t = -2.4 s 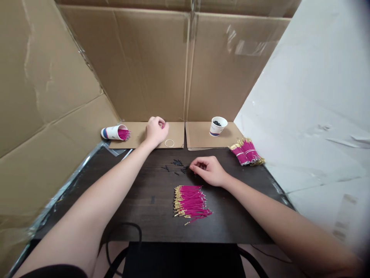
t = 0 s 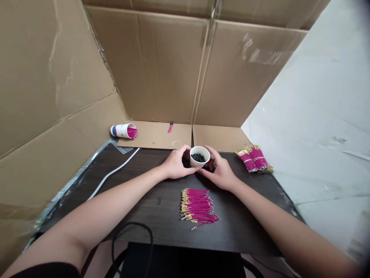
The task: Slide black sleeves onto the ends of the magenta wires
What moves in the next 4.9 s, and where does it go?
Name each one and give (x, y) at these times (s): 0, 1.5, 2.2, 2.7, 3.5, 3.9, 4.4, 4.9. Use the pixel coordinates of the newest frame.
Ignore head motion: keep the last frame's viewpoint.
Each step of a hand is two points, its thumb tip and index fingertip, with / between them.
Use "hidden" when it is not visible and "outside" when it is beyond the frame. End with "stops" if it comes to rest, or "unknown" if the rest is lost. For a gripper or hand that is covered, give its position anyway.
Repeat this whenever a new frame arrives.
white paper cup for sleeves: (199, 158) (206, 162) (206, 161) (205, 163) (210, 152) (218, 143) (221, 139) (224, 133)
left hand: (199, 169)/(194, 155) (197, 176)/(196, 156) (194, 173)/(196, 152) (197, 176)/(198, 156) (196, 172)/(198, 160) (197, 173)/(199, 164) (199, 175)/(204, 172) (195, 168)/(199, 167)
right hand: (198, 169)/(202, 148) (212, 168)/(206, 155) (212, 169)/(208, 156) (212, 170)/(208, 157) (207, 163)/(213, 146) (211, 153)/(221, 140) (214, 147)/(229, 140) (214, 151)/(214, 150)

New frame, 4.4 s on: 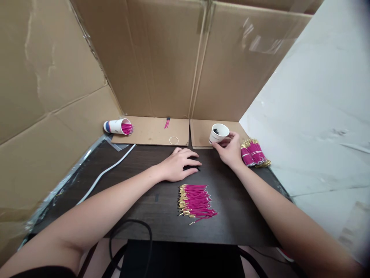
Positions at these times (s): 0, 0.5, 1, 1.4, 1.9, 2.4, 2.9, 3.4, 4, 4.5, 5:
magenta wire with gold tip: hidden hidden hidden hidden hidden (200, 166) (202, 149) (201, 153) (201, 154) stops
left hand: (197, 171)/(202, 168) (193, 164)/(197, 163) (194, 167)/(198, 163) (197, 170)/(200, 171) (198, 170)/(199, 172) (195, 171)/(197, 171) (191, 151)/(191, 150) (191, 150)/(192, 150) (192, 152)/(193, 152) stops
right hand: (212, 143)/(227, 135) (211, 147)/(211, 145) (205, 163)/(206, 165) (203, 195)/(202, 195) (200, 198)/(199, 203) (201, 169)/(206, 171) (205, 153)/(207, 156) (204, 155)/(206, 157) stops

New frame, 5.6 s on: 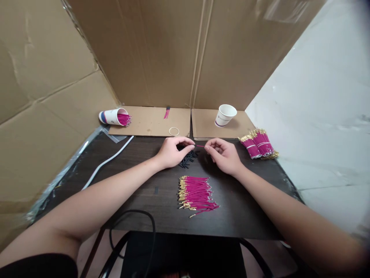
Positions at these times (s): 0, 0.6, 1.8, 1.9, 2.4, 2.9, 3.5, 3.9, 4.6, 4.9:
left hand: (194, 147)/(195, 145) (194, 146)/(194, 145) (194, 155)/(196, 154) (194, 155)/(195, 154) (193, 154)/(193, 155) (192, 153)/(192, 154) (191, 143)/(190, 144) (191, 144)/(191, 145) stops
right hand: (204, 146)/(206, 149) (204, 146)/(206, 149) (202, 169)/(204, 170) (199, 178)/(200, 180) (197, 177)/(198, 181) (205, 150)/(203, 147) (208, 145)/(207, 147) (208, 145)/(206, 147) (204, 146)/(205, 149) (204, 146)/(205, 150)

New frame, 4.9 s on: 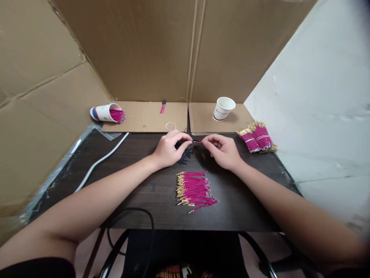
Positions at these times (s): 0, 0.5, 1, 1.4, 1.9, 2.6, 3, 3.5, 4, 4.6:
magenta wire with gold tip: (199, 141) (199, 141) (202, 141) (203, 143) (204, 144) (205, 145) (205, 145) (205, 145) hidden hidden
magenta wire with gold tip: hidden hidden hidden hidden hidden hidden hidden hidden (192, 159) (200, 141)
left hand: (190, 141)/(191, 143) (192, 143)/(194, 140) (186, 144)/(187, 141) (189, 145)/(189, 146) (190, 150)/(191, 148) (187, 149)/(188, 151) (188, 148)/(187, 149) (186, 145)/(186, 146) (188, 143)/(192, 142) (188, 140)/(189, 141)
right hand: (201, 141)/(202, 145) (201, 141)/(203, 145) (208, 140)/(207, 143) (207, 142)/(207, 145) (203, 149)/(203, 152) (195, 172)/(194, 176) (196, 169)/(197, 173) (197, 169)/(197, 171) (197, 159)/(192, 159) (205, 141)/(203, 144)

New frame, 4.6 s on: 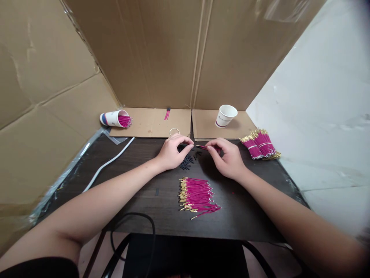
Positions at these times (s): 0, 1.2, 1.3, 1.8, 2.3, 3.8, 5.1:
left hand: (192, 145)/(192, 146) (197, 150)/(197, 150) (197, 150)/(197, 150) (197, 151)/(197, 150) (198, 151)/(197, 151) (198, 151)/(196, 151) (196, 159)/(198, 153)

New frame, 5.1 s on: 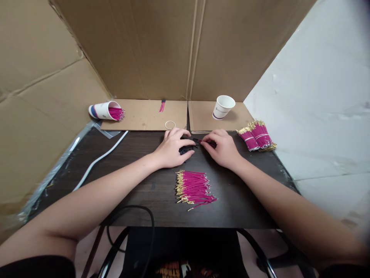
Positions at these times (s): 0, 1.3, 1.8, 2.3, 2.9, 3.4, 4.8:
left hand: (192, 152)/(195, 146) (190, 145)/(190, 145) (190, 141)/(192, 139) stops
right hand: (202, 142)/(203, 144) (204, 141)/(206, 142) (194, 177)/(196, 179) (193, 185)/(196, 188) (194, 183)/(198, 187) (193, 185)/(194, 188) (201, 142)/(202, 147)

